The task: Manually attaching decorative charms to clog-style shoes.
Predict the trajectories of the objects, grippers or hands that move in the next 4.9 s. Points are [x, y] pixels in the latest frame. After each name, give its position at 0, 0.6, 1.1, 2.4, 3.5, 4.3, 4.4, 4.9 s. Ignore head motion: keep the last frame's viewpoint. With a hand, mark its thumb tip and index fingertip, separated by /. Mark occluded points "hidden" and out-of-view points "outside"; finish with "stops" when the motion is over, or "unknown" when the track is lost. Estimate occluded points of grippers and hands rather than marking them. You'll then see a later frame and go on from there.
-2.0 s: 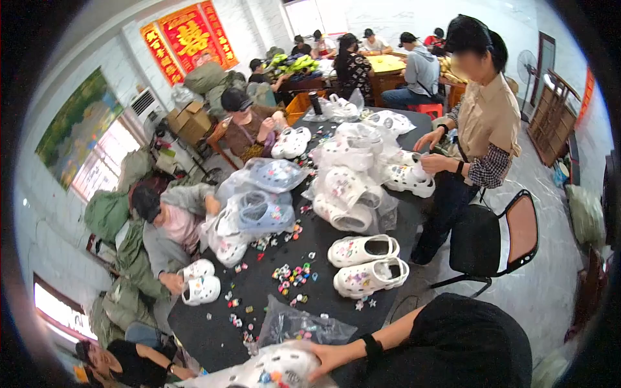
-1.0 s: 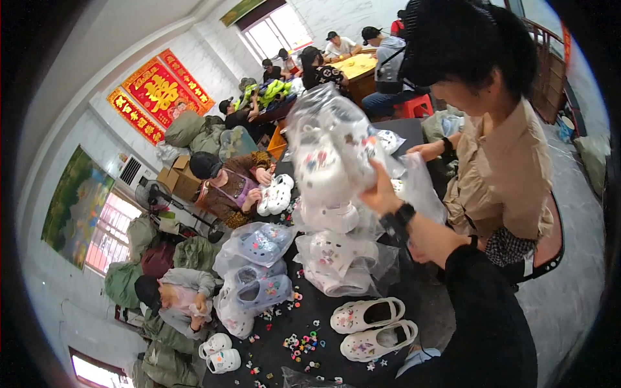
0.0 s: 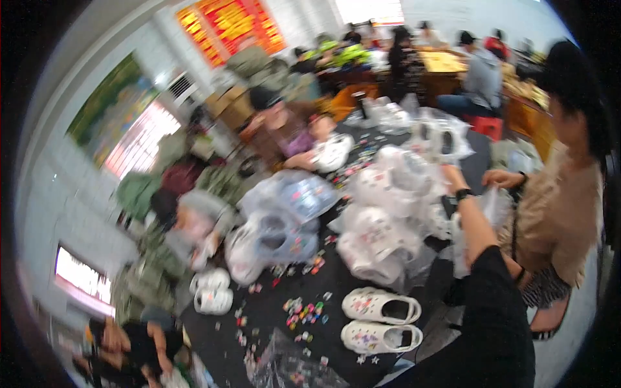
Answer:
clear plastic bag: [289, 364] [289, 364] [289, 364] [289, 364] [289, 364] [300, 369] [298, 367] [301, 374]
right hand: [439, 170]/[441, 170] [417, 217]/[412, 207] [341, 270]/[332, 262] [400, 376]/[399, 370] [379, 379]/[387, 380] [348, 368]/[342, 355] [340, 369]/[331, 355] outside

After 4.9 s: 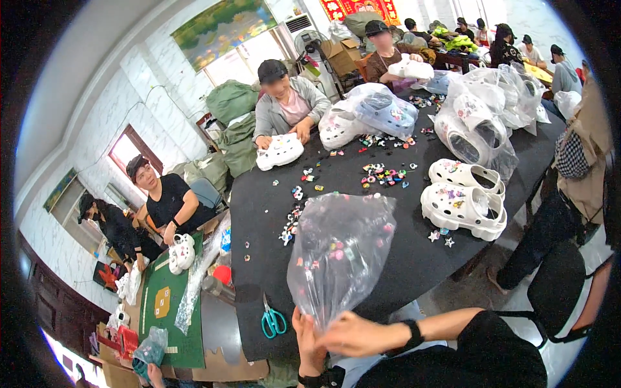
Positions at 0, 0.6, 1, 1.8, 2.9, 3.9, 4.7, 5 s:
clear plastic bag: [340, 252] [342, 275] [340, 278] [344, 281] [307, 253] [297, 256] [312, 259] [314, 259]
pair of black clogs with charms: [338, 260] [344, 282] [340, 283] [368, 284] [338, 301] [337, 305] [345, 306] [349, 302]
left hand: [312, 314]/[299, 302] [301, 321]/[295, 325] [307, 321]/[302, 323] [268, 315]/[257, 307] [289, 286]/[280, 279] [307, 302]/[299, 286] [310, 319]/[309, 314] [329, 332]/[322, 319]
right hand: [330, 351]/[315, 344] [385, 210]/[376, 200] [346, 229]/[325, 223] [393, 230]/[382, 224] [366, 310]/[339, 279] [340, 301]/[334, 291] [369, 284]/[360, 272] [375, 267]/[371, 253]

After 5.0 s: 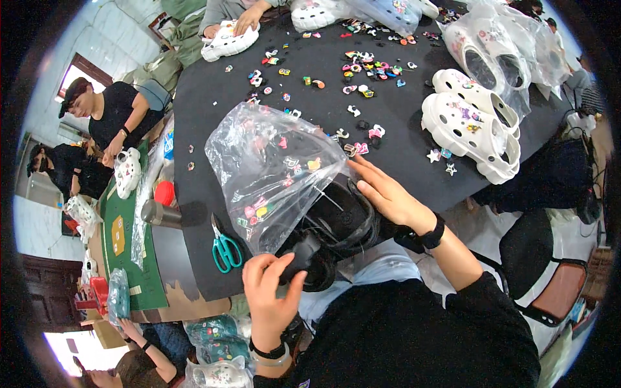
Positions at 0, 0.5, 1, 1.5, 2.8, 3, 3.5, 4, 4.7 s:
clear plastic bag: [274, 170] [284, 168] [284, 168] [284, 176] [331, 143] [389, 146] [453, 165] [365, 281] [427, 284]
pair of black clogs with charms: [320, 228] [315, 229] [313, 244] [313, 251] [237, 215] [293, 200] [296, 218] stops
left hand: [297, 274]/[287, 259] [315, 270]/[280, 227] [301, 285]/[288, 255] [335, 304]/[332, 289] [235, 284]/[217, 275] [301, 260]/[295, 250] [325, 278]/[322, 264] [400, 317]/[407, 303] [328, 348]/[334, 320]
right hand: [358, 184]/[352, 163] [370, 255]/[364, 221] [354, 297]/[356, 272] [374, 226]/[368, 203] [391, 133]/[390, 123] [475, 136]/[466, 134] [569, 230]/[581, 221] [503, 361]/[507, 359] [437, 308]/[389, 275]

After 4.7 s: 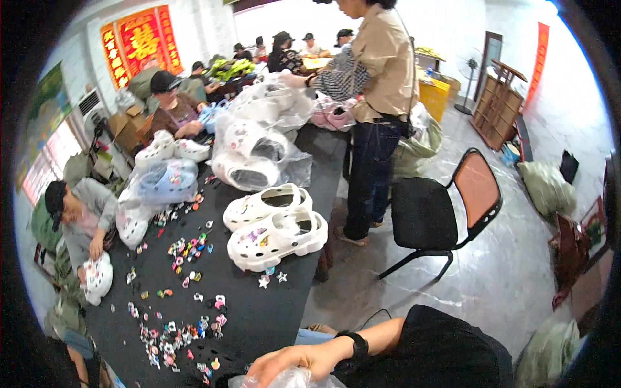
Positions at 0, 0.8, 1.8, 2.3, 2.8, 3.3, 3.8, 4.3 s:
clear plastic bag: [289, 380] outside hidden hidden hidden hidden hidden outside
pair of black clogs with charms: outside outside outside [209, 370] [209, 370] [209, 370] [209, 370] outside
right hand: outside outside outside outside [279, 387]/outside outside/[247, 384] outside/[250, 378] [282, 381]/[275, 379]

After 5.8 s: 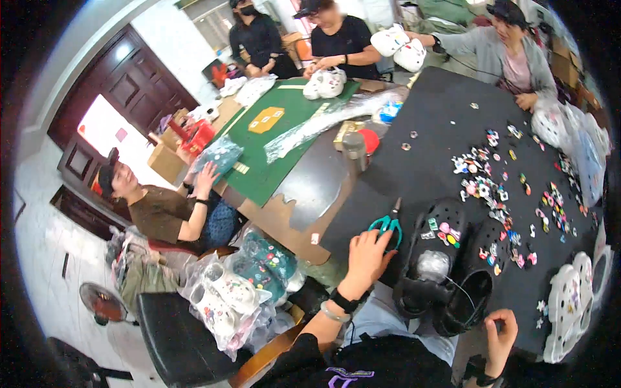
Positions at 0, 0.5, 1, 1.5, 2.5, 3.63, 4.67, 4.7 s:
teal-handled scissors: [388, 227] [370, 246] [464, 338] [478, 335] [494, 358] [494, 363] [493, 371] [500, 366]
left hand: [391, 251]/[390, 229] [365, 273]/[360, 247] [434, 343]/[466, 313] [442, 345]/[462, 327] [447, 293]/[452, 275] [435, 287]/[437, 283] [201, 257]/[215, 286] [190, 247]/[199, 280]
right hand: [489, 320]/[492, 320] [488, 347]/[490, 336] [472, 341]/[470, 311] [484, 339]/[481, 307] [498, 353]/[493, 334] [491, 375]/[477, 346] [489, 378]/[466, 364] [498, 374]/[475, 360]

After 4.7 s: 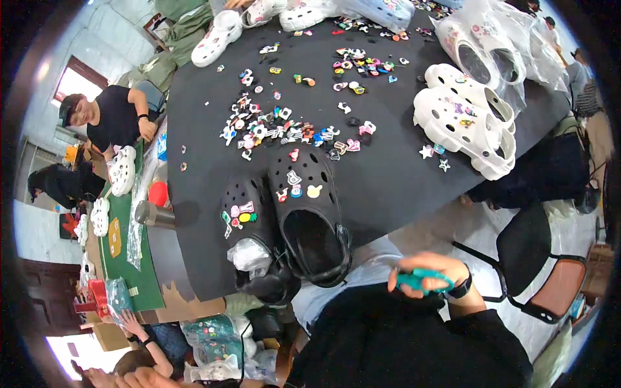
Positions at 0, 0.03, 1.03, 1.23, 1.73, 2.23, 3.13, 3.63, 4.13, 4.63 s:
teal-handled scissors: [417, 280] [420, 270] [393, 233] [397, 246] [403, 259] [399, 260] [419, 153] [425, 111] [386, 248] [397, 219]
thin plastic tie: hidden hidden [289, 267] [294, 275] [374, 276] [372, 289] hidden hidden hidden hidden
left hand: outside outside [351, 262]/[349, 244] [360, 268]/[360, 254] [367, 284]/[368, 277] [364, 294]/[365, 287] outside [361, 386]/[362, 387] [262, 345]/[253, 337] [301, 246]/[269, 254]
right hand: [424, 285]/[389, 286] [433, 273]/[394, 276] [386, 254]/[379, 224] [394, 265]/[383, 237] [401, 276]/[382, 268] [396, 276]/[384, 272] [415, 136]/[389, 139] [417, 87]/[388, 100] [381, 274]/[359, 210] [388, 224]/[387, 195]

